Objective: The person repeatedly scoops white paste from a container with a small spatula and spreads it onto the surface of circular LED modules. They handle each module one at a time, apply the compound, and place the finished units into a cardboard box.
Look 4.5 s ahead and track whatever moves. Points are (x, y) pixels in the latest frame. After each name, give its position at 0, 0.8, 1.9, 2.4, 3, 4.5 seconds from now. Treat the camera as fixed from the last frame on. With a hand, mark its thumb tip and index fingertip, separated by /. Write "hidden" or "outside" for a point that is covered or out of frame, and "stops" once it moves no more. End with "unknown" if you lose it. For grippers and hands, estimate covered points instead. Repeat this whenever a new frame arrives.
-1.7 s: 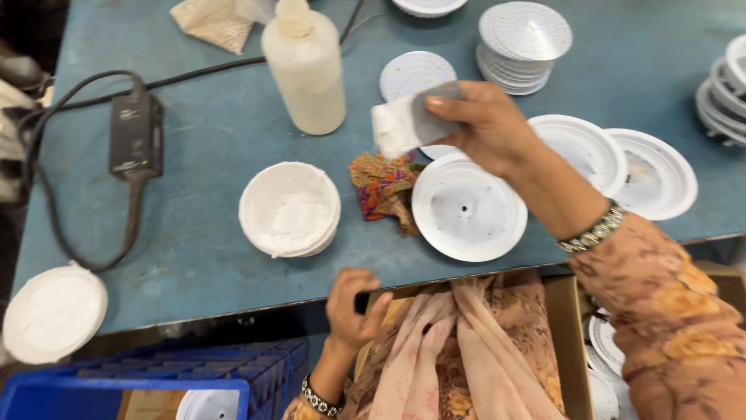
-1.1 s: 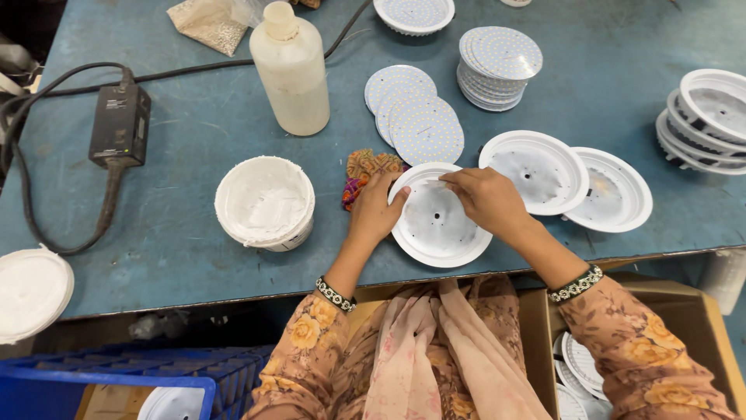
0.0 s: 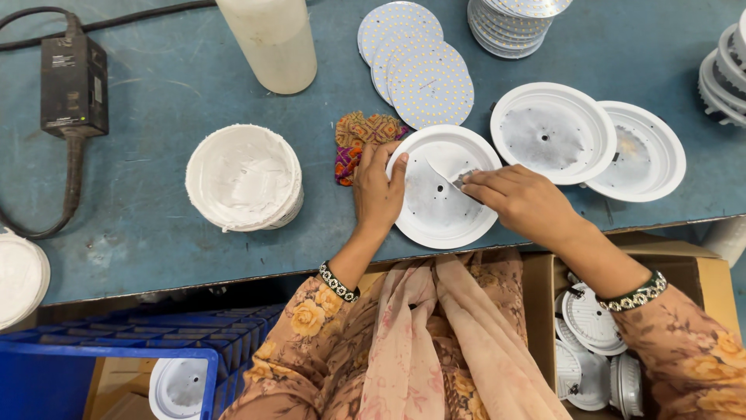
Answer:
small metal spatula: (455, 181) (441, 165) (458, 195) (457, 224) (412, 205) (414, 204)
left hand: (405, 155)/(399, 148) (405, 154)/(401, 147) (403, 155)/(400, 149) (404, 156)/(400, 148) (392, 153)/(394, 147) (386, 152)/(391, 147)
right hand: (490, 201)/(467, 185) (466, 169)/(438, 160) (476, 199)/(455, 181) (473, 247)/(453, 224) (421, 236)/(404, 212) (434, 226)/(412, 212)

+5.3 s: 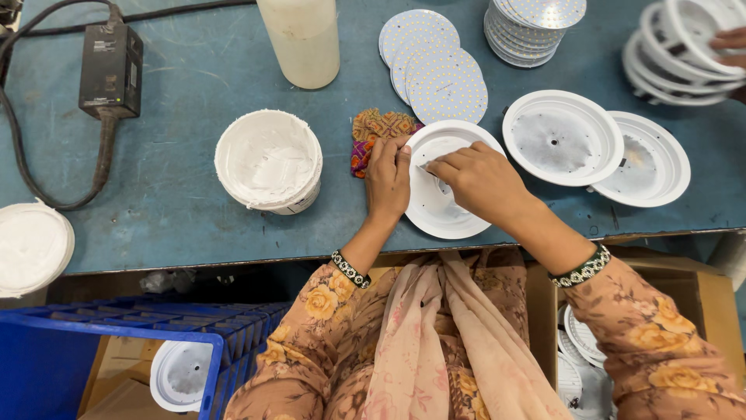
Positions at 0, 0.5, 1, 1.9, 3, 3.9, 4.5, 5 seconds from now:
small metal spatula: (430, 169) (432, 189) (463, 194) (499, 186) (550, 179) (487, 223) (486, 238) (471, 252)
white round lamp housing: (452, 180) (453, 180) (454, 180) (462, 186) (473, 195) stops
round LED board: (448, 89) (448, 89) (448, 89) (448, 89) (458, 90) (436, 176) (441, 189) (435, 190)
left hand: (406, 146)/(410, 143) (406, 146)/(411, 142) (407, 147)/(411, 142) (416, 153)/(409, 149) (446, 75)/(444, 23) (398, 164)/(423, 112) (409, 179)/(424, 124) (407, 179)/(422, 128)
right hand: (456, 179)/(430, 167) (457, 196)/(435, 187) (489, 208)/(465, 193) (511, 197)/(508, 179) (561, 183)/(560, 167) (521, 249)/(508, 229) (506, 259)/(506, 244) (499, 267)/(495, 255)

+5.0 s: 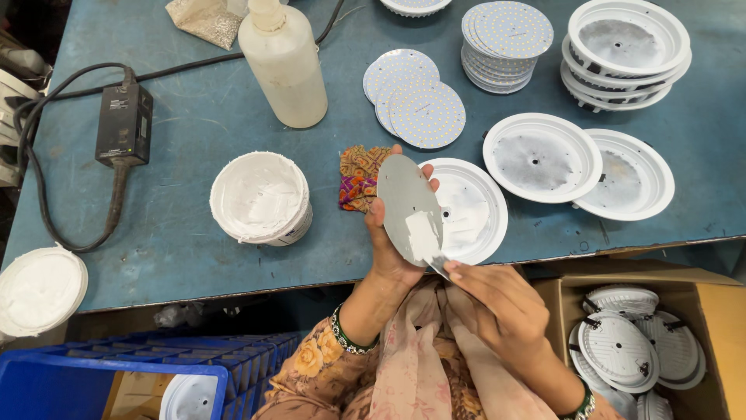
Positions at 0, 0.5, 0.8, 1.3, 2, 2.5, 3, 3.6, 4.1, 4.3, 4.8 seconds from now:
small metal spatula: (441, 266) (427, 266) (456, 232) (454, 230) (446, 233) (348, 211) (276, 194) (264, 187) (271, 154) (274, 146) (371, 201)
round LED board: (409, 210) (407, 214) (409, 218) (403, 219) (398, 221) (389, 226) (372, 252) (374, 250) (377, 252) (374, 252) (375, 245)
left hand: (375, 202)/(397, 154) (372, 209)/(395, 156) (368, 210)/(401, 158) (358, 210)/(399, 158) (350, 209)/(396, 161) (341, 208)/(399, 174) (333, 238)/(394, 200) (337, 233)/(396, 194) (324, 224)/(395, 200) (319, 227)/(392, 202) (320, 231)/(386, 195)
right hand: (469, 279)/(460, 268) (450, 281)/(444, 269) (485, 243)/(472, 230) (481, 248)/(467, 233) (484, 255)/(470, 239) (463, 227)/(454, 208) (296, 186)/(280, 198) (275, 179)/(259, 187) (283, 147)/(266, 145) (296, 137)/(275, 134) (417, 198)/(386, 184)

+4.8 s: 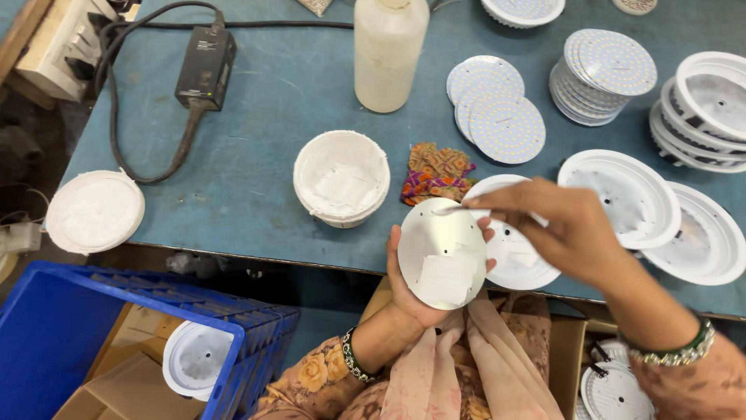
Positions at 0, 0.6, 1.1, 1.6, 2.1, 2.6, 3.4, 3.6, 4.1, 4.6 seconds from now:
small metal spatula: (457, 209) (500, 229) (528, 251) (505, 254) (486, 250) (471, 260) (474, 298) (477, 320) (522, 251) (480, 289)
round LED board: (442, 253) (470, 270) (488, 276) (477, 273) (471, 268) (459, 254) (458, 253) (456, 256) (476, 264) (465, 252)
left hand: (388, 225)/(460, 204) (442, 274)/(467, 198) (498, 333)/(480, 208) (477, 311)/(466, 199) (455, 283)/(469, 202) (431, 245)/(457, 205) (417, 222)/(465, 205) (414, 220)/(464, 205) (434, 241)/(497, 210) (425, 227)/(476, 196)
right hand: (506, 217)/(480, 196) (523, 246)/(521, 227) (537, 252)/(531, 231) (514, 263)/(513, 241) (502, 276)/(505, 257) (488, 288)/(486, 265) (496, 327)/(490, 308) (500, 346)/(497, 331) (548, 271)/(546, 252) (516, 311)/(507, 289)

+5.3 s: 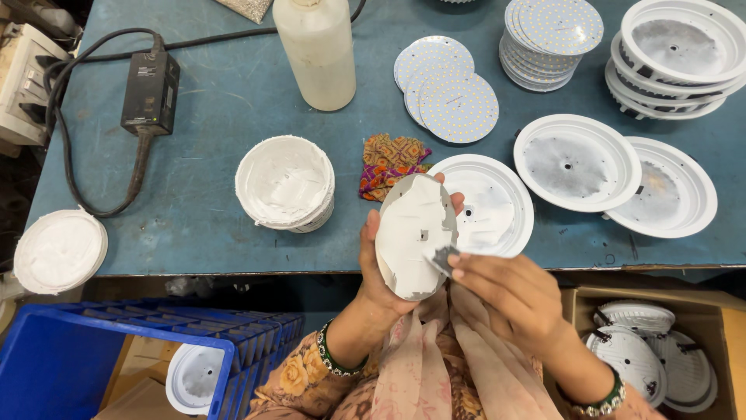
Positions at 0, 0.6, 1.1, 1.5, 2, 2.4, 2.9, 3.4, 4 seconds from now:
small metal spatula: (444, 260) (454, 228) (464, 239) (465, 235) (473, 205) (481, 265) (634, 241) (592, 224) (589, 225)
white round lamp housing: (474, 211) (474, 211) (474, 211) (474, 211) (474, 211) (474, 211) (474, 211) (490, 203) (467, 49)
round LED board: (416, 237) (420, 239) (413, 228) (424, 216) (438, 221) (442, 212) (494, 210) (485, 203) (464, 48)
left hand: (365, 212)/(437, 180) (373, 209)/(443, 181) (364, 199)/(419, 174) (375, 181)/(439, 165) (393, 193)/(450, 168) (398, 186)/(443, 158) (517, 232)/(498, 146) (449, 173)/(434, 167) (415, 49)/(413, 68)
right hand: (483, 275)/(462, 265) (490, 246)/(473, 235) (495, 255)/(480, 242) (497, 252)/(480, 238) (504, 227)/(494, 211) (530, 284)/(511, 265) (655, 250)/(651, 237) (612, 228)/(605, 224) (606, 225)/(601, 219)

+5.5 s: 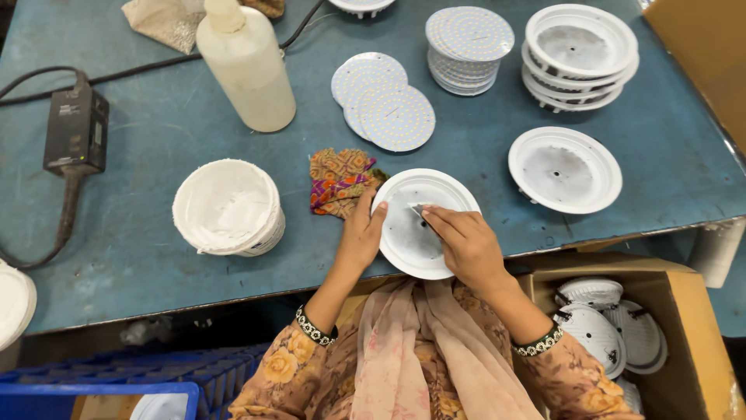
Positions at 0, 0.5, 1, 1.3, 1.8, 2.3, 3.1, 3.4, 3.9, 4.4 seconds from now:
small metal spatula: (420, 212) (437, 208) (445, 221) (411, 208) (401, 192) (399, 239) (387, 209) (412, 252) (401, 222) (362, 206)
right hand: (442, 229)/(428, 211) (457, 237)/(437, 215) (468, 248)/(446, 223) (430, 236)/(408, 212) (417, 213)/(404, 193) (430, 260)/(403, 235) (411, 225)/(391, 207) (437, 282)/(410, 262) (425, 245)/(402, 227) (395, 219)/(373, 206)

